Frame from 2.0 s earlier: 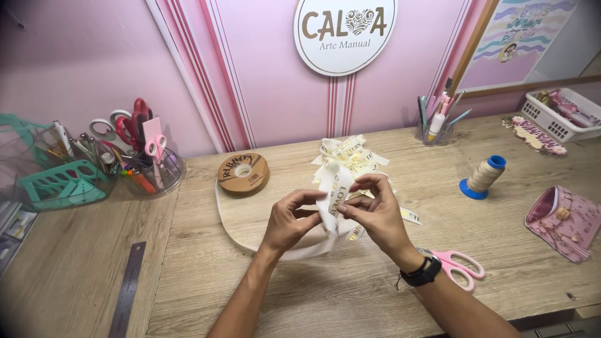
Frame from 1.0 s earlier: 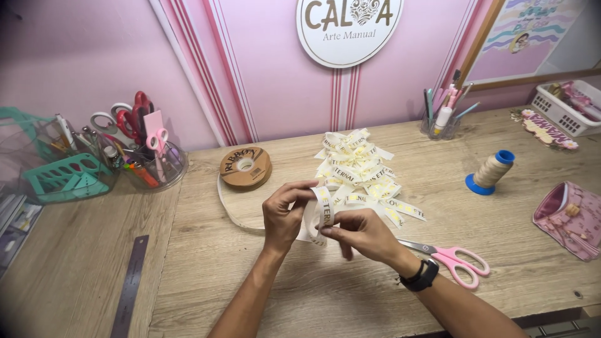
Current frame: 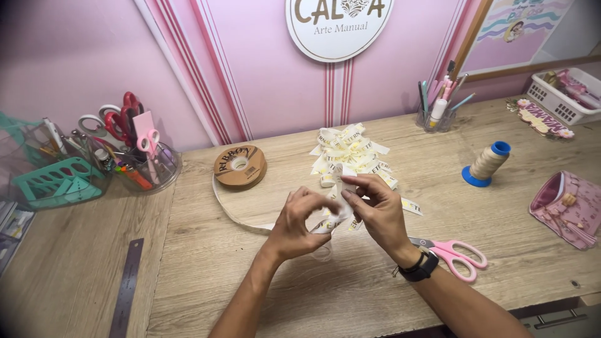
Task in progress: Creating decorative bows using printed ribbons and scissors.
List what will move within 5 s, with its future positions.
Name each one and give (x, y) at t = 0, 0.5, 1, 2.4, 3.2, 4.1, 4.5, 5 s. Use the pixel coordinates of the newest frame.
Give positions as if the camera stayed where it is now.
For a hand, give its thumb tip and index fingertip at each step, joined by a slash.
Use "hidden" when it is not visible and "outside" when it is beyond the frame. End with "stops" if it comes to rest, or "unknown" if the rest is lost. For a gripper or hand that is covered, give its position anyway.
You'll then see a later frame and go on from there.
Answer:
white printed ribbon: (336, 207) (313, 196) (331, 202) (286, 222) (322, 223) (336, 214) (327, 202) (316, 195)
left hand: (328, 231)/(339, 211) (283, 179)/(294, 178) (319, 214)/(318, 195) (258, 189)/(278, 169) (324, 225)/(325, 213) (327, 225)/(325, 223) (311, 218)/(311, 212) (305, 200)/(291, 166)
right hand: (344, 191)/(343, 176) (334, 210)/(336, 207) (335, 216)/(331, 175) (326, 235)/(327, 234) (338, 213)/(328, 203) (343, 187)/(342, 179) (359, 180)/(352, 182) (340, 202)/(350, 187)

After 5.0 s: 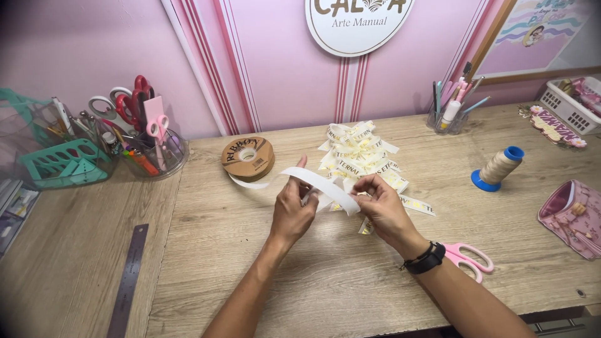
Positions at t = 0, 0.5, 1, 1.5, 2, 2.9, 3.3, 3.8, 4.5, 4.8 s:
white printed ribbon: (325, 190) (336, 210) (363, 182) (341, 187) (340, 192) (338, 192) (339, 191) (340, 193) (338, 196) (343, 197)
left hand: (315, 194)/(302, 160) (330, 196)/(309, 156) (347, 260)/(341, 234) (314, 179)/(310, 171) (329, 200)/(335, 197) (327, 204)/(334, 178) (331, 202)/(328, 181) (331, 198)/(321, 172) (333, 200)/(331, 192) (339, 202)/(336, 193)
right hand: (349, 199)/(359, 184) (344, 200)/(356, 188) (378, 170)/(375, 173) (350, 196)/(345, 195) (351, 192)/(350, 190) (348, 192)/(345, 195) (342, 196)/(340, 190) (341, 196)/(342, 195) (335, 201)/(339, 192) (337, 200)/(337, 193)

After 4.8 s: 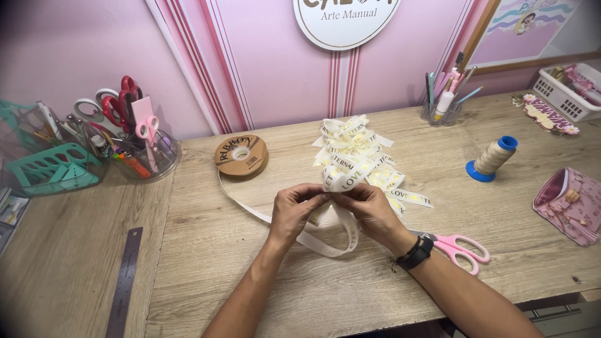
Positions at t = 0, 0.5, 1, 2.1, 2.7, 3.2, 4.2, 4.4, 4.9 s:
white printed ribbon: (337, 192) (331, 195) (334, 195) (331, 195) (334, 197) (336, 203) (332, 204) (334, 207) (334, 233)
left hand: (333, 197)/(330, 188) (331, 198)/(327, 189) (335, 200)/(331, 190) (331, 194)/(322, 193) (336, 200)/(328, 197) (335, 203)/(328, 199) (331, 208)/(326, 205) (331, 213)/(326, 214) (344, 235)/(335, 230)
right hand: (331, 195)/(331, 188) (356, 173)/(357, 173) (331, 194)/(335, 188) (334, 191)/(331, 191) (331, 197)/(334, 193) (333, 204)/(333, 194) (364, 177)/(364, 162) (347, 188)/(355, 170) (331, 211)/(331, 206)

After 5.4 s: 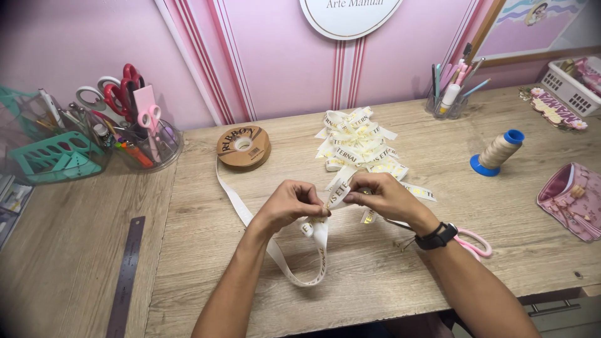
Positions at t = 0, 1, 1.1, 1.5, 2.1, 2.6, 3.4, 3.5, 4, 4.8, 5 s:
white printed ribbon: (324, 214) (328, 197) (329, 193) (332, 195) (333, 190) (330, 190) (337, 191) stops
left hand: (328, 216)/(323, 210) (329, 193)/(320, 180) (329, 189)/(320, 177) (329, 189)/(332, 180) (327, 188)/(331, 177) (327, 186)/(330, 172) (336, 193)/(338, 177) (339, 194)/(340, 178) (338, 188)/(328, 183) (341, 187)/(333, 186) (344, 190)/(327, 182)
right hand: (344, 198)/(348, 201) (335, 192)/(340, 195) (332, 195)/(332, 194) (331, 189)/(335, 192) (335, 185)/(340, 181) (334, 188)/(336, 187) (333, 190)/(336, 183) (334, 189)/(336, 182) (333, 188)/(335, 181) (336, 184)/(336, 176) (338, 184)/(338, 179)

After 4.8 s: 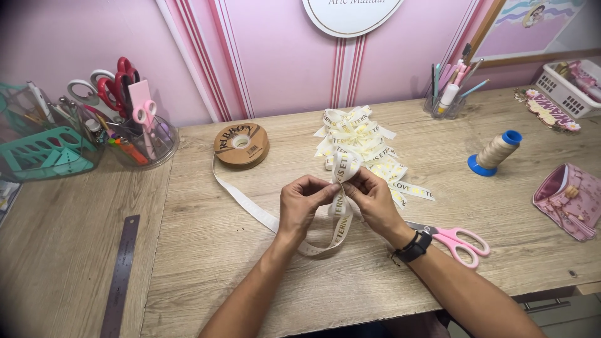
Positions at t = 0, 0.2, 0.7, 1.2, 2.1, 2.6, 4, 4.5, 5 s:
white printed ribbon: (341, 191) (342, 191) (337, 192) (339, 192) (337, 192) (326, 185) (319, 188) (322, 194) (324, 189)
left hand: (342, 185)/(334, 184) (345, 188)/(328, 180) (340, 185)/(331, 183) (342, 185)/(333, 185) (339, 194)/(334, 188) (331, 185)/(324, 179) (322, 180)/(313, 183) (323, 191)/(314, 189) (328, 188)/(318, 186)
right hand: (337, 183)/(337, 175) (339, 182)/(338, 177) (332, 189)/(333, 184) (333, 184)/(334, 178) (334, 189)/(335, 178) (336, 189)/(331, 183) (313, 208)/(316, 211) (322, 201)/(322, 201) (327, 192)/(328, 190)

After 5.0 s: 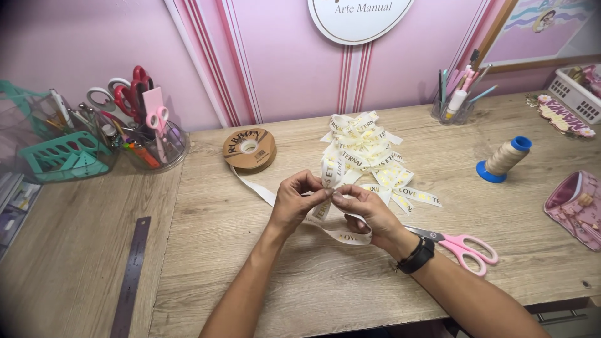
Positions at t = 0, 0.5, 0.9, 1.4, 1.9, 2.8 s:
white printed ribbon: (330, 194) (328, 203) (331, 217) (332, 216) (327, 232) (316, 207)
left hand: (333, 193)/(323, 191) (328, 204)/(322, 198) (327, 214)/(325, 208) (333, 212)/(328, 207) (336, 228)/(333, 223) (315, 201)/(307, 196)
right hand: (332, 197)/(333, 195) (338, 205)/(340, 193) (338, 211)/(344, 215) (333, 210)/(335, 193) (331, 209)/(334, 209) (474, 255)/(470, 237)

